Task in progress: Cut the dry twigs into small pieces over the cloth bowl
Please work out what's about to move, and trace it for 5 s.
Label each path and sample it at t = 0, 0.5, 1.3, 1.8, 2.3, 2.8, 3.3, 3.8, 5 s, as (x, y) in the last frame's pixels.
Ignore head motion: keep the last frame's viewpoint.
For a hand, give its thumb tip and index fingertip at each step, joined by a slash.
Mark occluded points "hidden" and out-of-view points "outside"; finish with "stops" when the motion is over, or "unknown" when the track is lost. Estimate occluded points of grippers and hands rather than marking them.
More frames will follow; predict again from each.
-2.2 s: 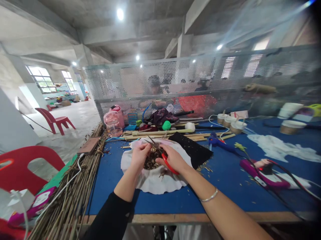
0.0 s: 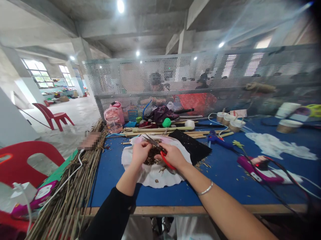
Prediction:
scissors with red and yellow handles: (160, 151) (174, 144) (171, 145) (163, 150) (163, 152) (162, 152) (161, 152) (167, 154) (169, 150)
left hand: (151, 146)/(153, 147) (159, 185)/(156, 183) (162, 159)/(162, 162) (151, 142)/(151, 139) (152, 142)/(152, 136) (150, 144)/(144, 132) (150, 144)/(144, 135) (144, 145)/(144, 145) (151, 155)/(157, 154)
right hand: (156, 156)/(157, 148) (167, 142)/(168, 136) (164, 144)/(165, 138) (158, 155)/(158, 144) (158, 157)/(158, 145) (157, 159)/(157, 144) (156, 157)/(156, 151) (161, 158)/(158, 150) (162, 154)/(161, 146)

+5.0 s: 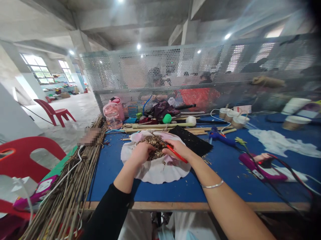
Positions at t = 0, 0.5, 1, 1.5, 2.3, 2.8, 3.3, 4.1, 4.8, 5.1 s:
scissors with red and yellow handles: (168, 147) (168, 147) (164, 147) (162, 148) (161, 148) (160, 148) (167, 144) (165, 146) (161, 150) (160, 149)
left hand: (150, 151)/(156, 150) (155, 155)/(158, 157) (150, 137)/(150, 136) (151, 137)/(151, 138) (153, 138)/(153, 138) (151, 138)/(152, 139) (156, 152)/(158, 150) (149, 137)/(148, 139) (150, 140)/(148, 135) (150, 139)/(145, 136)
right hand: (161, 151)/(161, 143) (161, 152)/(160, 143) (158, 153)/(158, 142) (156, 155)/(157, 140) (154, 155)/(155, 140) (155, 154)/(155, 146) (160, 147)/(161, 138) (158, 148)/(160, 141) (155, 156)/(157, 142) (155, 155)/(156, 142)

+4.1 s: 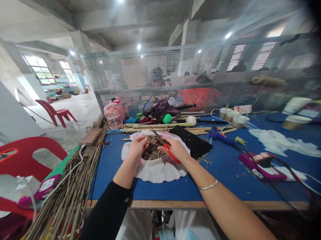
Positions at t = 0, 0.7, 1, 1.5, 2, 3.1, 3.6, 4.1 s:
scissors with red and yellow handles: (165, 145) (161, 149) stops
right hand: (158, 148)/(160, 141) (156, 155)/(157, 142) (155, 155)/(157, 142) (156, 153)/(157, 140) (155, 153)/(157, 141) (158, 151)/(159, 146) (161, 153)/(159, 149) (155, 154)/(159, 145)

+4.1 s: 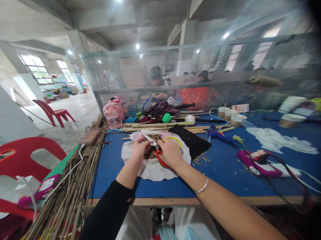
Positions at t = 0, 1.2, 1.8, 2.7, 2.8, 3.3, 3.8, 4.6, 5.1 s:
scissors with red and yellow handles: (160, 147) (163, 142) (161, 143) (163, 142) (164, 142) (165, 141) (162, 142) stops
right hand: (155, 153)/(159, 144) (165, 145)/(163, 137) (165, 148)/(160, 140) (166, 146)/(161, 138) (166, 145)/(162, 136) (166, 144)/(163, 135) (164, 146)/(160, 138) (162, 147)/(158, 139) (163, 148)/(157, 139)

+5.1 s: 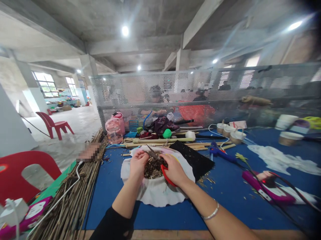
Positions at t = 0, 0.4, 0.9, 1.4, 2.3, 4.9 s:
scissors with red and yellow handles: (162, 161) (161, 162) (161, 163) (162, 165) (162, 166) (169, 157)
left hand: (150, 154)/(146, 152) (152, 158)/(147, 154) (152, 158)/(145, 150) (151, 157)/(142, 148) (151, 159)/(139, 147) unknown
right hand: (164, 166)/(158, 156) (164, 167)/(157, 157) (164, 167)/(158, 158) (165, 167)/(157, 162) (164, 168)/(157, 164) (169, 161)/(166, 150)

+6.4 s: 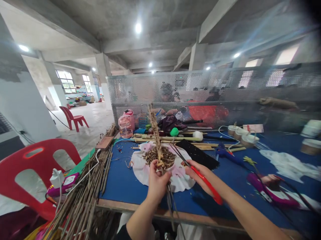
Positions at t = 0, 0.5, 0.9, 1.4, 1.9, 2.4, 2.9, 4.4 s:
scissors with red and yellow handles: (193, 169) (188, 178) (189, 184) (190, 165) (193, 166) (193, 166) (193, 166) (192, 182)
tied bunch of long dry twigs: (160, 163) (161, 162) (161, 160) (163, 159) (166, 156) (165, 157) (164, 164) (163, 165)
right hand: (184, 168)/(179, 165) (182, 171)/(176, 178) (186, 175)/(178, 181) (189, 167)/(190, 162) (168, 173)/(166, 172) (172, 172)/(168, 177) (169, 171)/(168, 182) (186, 172)/(182, 183)

